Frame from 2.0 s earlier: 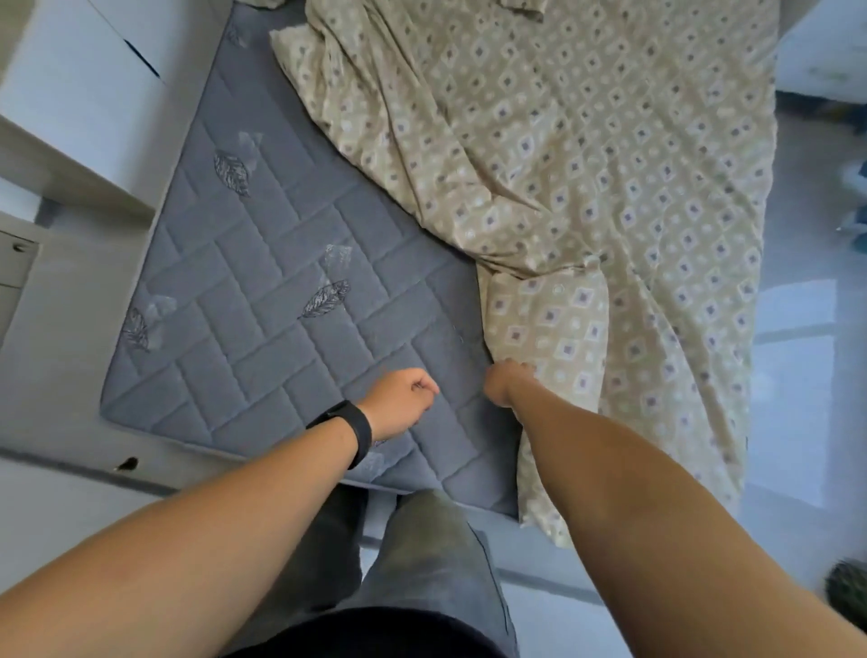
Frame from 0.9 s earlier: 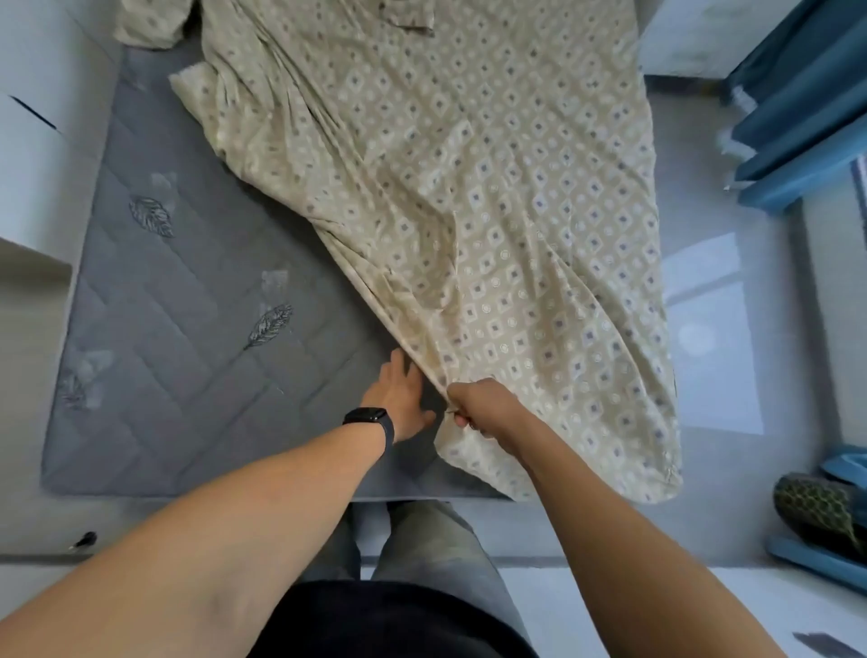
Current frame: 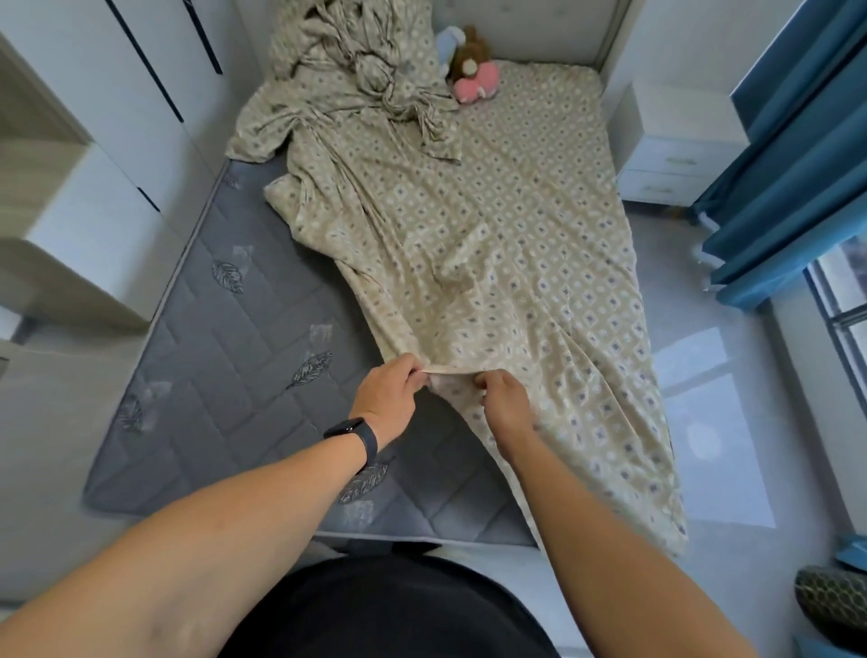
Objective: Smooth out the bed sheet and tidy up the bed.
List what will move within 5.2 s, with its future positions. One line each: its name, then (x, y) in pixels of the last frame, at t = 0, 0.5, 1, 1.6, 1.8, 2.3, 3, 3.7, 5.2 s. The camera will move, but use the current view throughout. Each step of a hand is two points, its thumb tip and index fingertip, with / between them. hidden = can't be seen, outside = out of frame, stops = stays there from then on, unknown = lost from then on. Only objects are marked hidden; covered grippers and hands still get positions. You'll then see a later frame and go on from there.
beige diamond-patterned bed sheet: (481, 258) (422, 272) (356, 265) (362, 268) (382, 267) (352, 261) (250, 257) (209, 251) outside
left hand: (417, 372)/(414, 383) (376, 389)/(369, 400) (302, 428)/(327, 426) (276, 406)/(267, 416) (248, 438)/(252, 427) (222, 398)/(210, 407) (71, 347)/(105, 353) (68, 362)/(74, 364) outside
right hand: (487, 380)/(473, 390) (370, 434)/(363, 437) (360, 433)/(344, 439) (324, 393)/(300, 413) (320, 406)/(309, 414) (366, 388)/(355, 394) (173, 387)/(148, 399) (84, 363)/(65, 368) outside

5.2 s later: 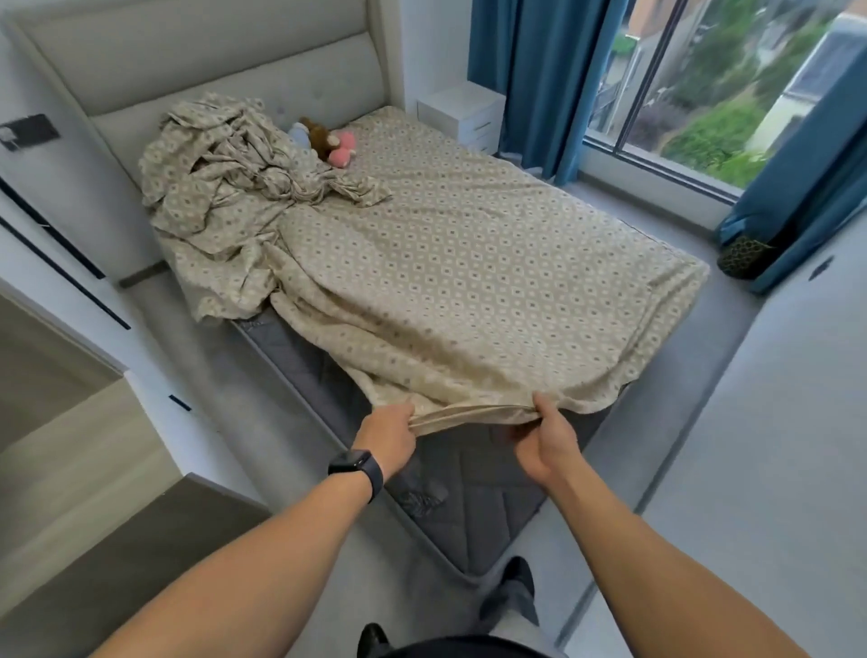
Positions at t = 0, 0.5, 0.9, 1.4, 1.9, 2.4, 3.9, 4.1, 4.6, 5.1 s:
beige diamond-patterned bed sheet: (454, 271) (418, 324) (386, 351) (310, 363) (291, 402) (315, 431) (439, 295) stops
left hand: (396, 429)/(404, 432) (362, 523)/(375, 516) (347, 586)/(345, 599) (252, 643)/outside outside outside outside outside (264, 601)/(271, 609) (250, 533)/(253, 541)
right hand: (529, 393)/(512, 390) (450, 487)/(434, 481) (448, 487)/(435, 496) (430, 588)/(415, 586) outside outside outside outside (325, 596)/(322, 599) (315, 517)/(309, 524)

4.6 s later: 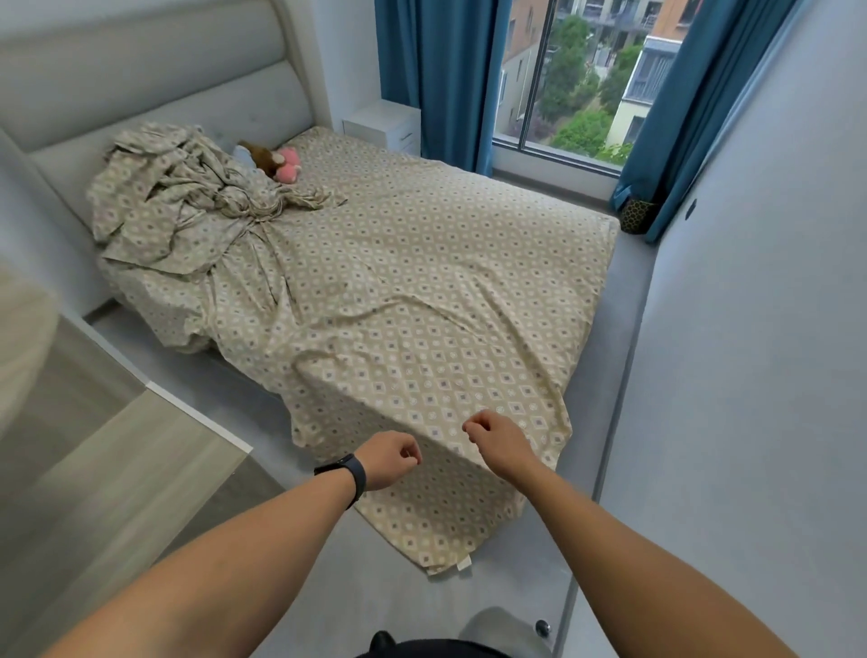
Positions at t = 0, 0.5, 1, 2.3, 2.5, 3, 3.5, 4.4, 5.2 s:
beige diamond-patterned bed sheet: (413, 278) (413, 278) (413, 278) (413, 278) (413, 278) (414, 392) (415, 402) (420, 390) (406, 388)
left hand: (413, 456)/(418, 464) (374, 428)/(379, 432) (384, 439)/(386, 435) (438, 437)/(437, 415) (429, 455)/(432, 430) (438, 446)/(437, 444) (442, 449)/(442, 451) (392, 435)/(379, 424) (397, 423)/(403, 431)
right hand: (469, 422)/(464, 430) (427, 396)/(423, 404) (443, 433)/(443, 430) (461, 459)/(473, 435) (470, 476)/(485, 452) (510, 480)/(525, 482) (539, 482)/(534, 484) (481, 467)/(477, 460) (478, 472)/(492, 463)

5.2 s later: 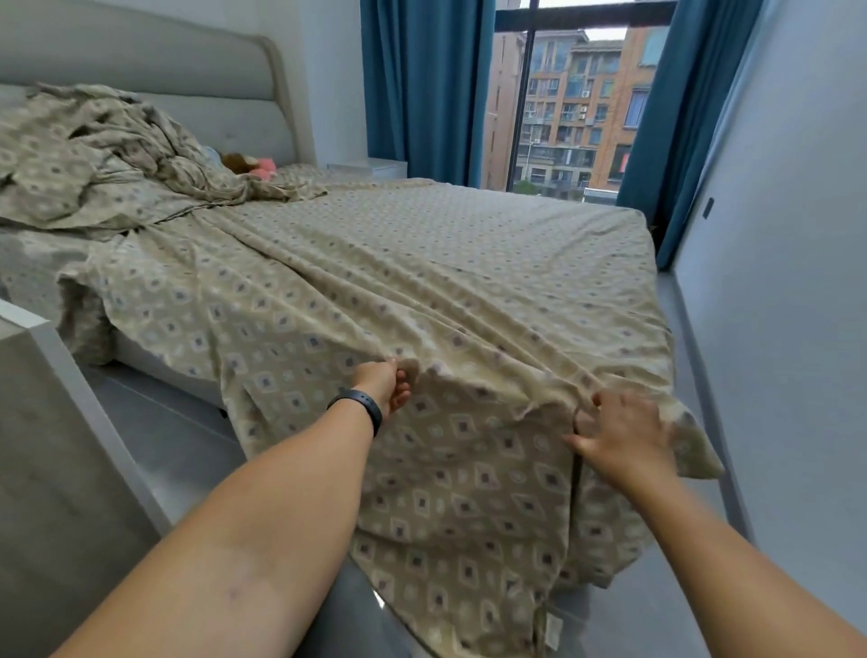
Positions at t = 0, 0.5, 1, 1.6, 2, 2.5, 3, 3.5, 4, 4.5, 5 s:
beige diamond-patterned bed sheet: (413, 265) (428, 258) (418, 268) (422, 261) (427, 264) (421, 264) (434, 273) (443, 266) (434, 264) stops
left hand: (394, 360)/(406, 372) (403, 359)/(410, 373) (401, 377)/(403, 392) (408, 367)/(418, 385) (414, 372)/(423, 389) (413, 387)/(409, 404) (378, 368)/(346, 361) (341, 438)/(346, 435) (482, 382)/(478, 377) (514, 389)/(522, 393) (493, 373)/(495, 376)
right hand: (567, 427)/(592, 408) (662, 416)/(656, 425) (621, 467)/(667, 464) (677, 431)/(659, 461) (708, 436)/(693, 421) (585, 393)/(605, 370) (557, 411)/(545, 403) (539, 445)/(531, 442) (629, 395)/(635, 392) (654, 437)/(647, 446) (611, 399)/(625, 429)

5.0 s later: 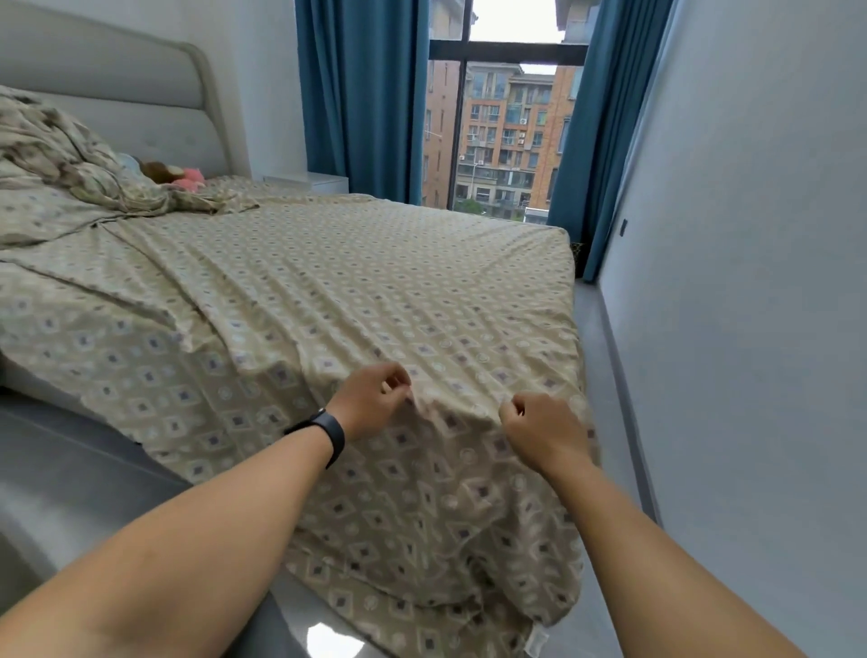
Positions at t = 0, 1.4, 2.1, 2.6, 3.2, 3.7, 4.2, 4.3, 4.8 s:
beige diamond-patterned bed sheet: (345, 278) (300, 273) (329, 280) (345, 283) (348, 280) (345, 285) (355, 285) (354, 281) (365, 270)
left hand: (406, 385)/(407, 388) (137, 434)/(142, 443) (365, 361)/(370, 355) (492, 396)/(488, 395) (506, 398)/(510, 399) (541, 431)/(538, 389) (529, 385)/(524, 364) (490, 366)/(484, 343) (445, 354)/(407, 320)
right hand: (511, 404)/(522, 432) (231, 379)/(243, 366) (418, 403)/(430, 390) (566, 420)/(559, 437) (591, 448)/(587, 458) (575, 415)/(565, 427) (579, 379)/(581, 370) (530, 368)/(534, 356) (456, 341)/(466, 326)

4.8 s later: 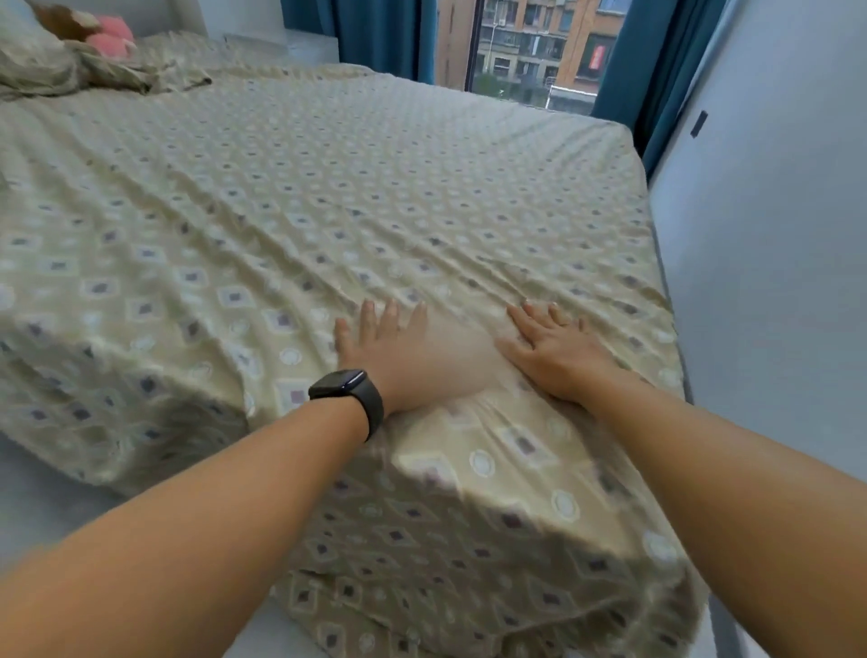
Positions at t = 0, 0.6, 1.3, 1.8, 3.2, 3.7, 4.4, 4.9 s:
beige diamond-patterned bed sheet: (359, 197) (352, 160) (331, 157) (360, 57) (388, 193) (387, 232) (373, 210) (331, 160)
left hand: (486, 377)/(422, 300) (468, 391)/(414, 293) (441, 376)/(404, 307) (616, 206)/(593, 244) (661, 283)/(674, 276) (659, 309)/(669, 308) (672, 292)/(679, 308) (712, 10)/(711, 25)
right hand: (498, 337)/(512, 305) (504, 326)/(499, 323) (511, 315)/(512, 328) (562, 161)/(528, 192) (668, 231)/(637, 249) (663, 271)/(657, 287) (642, 235)/(629, 250) outside

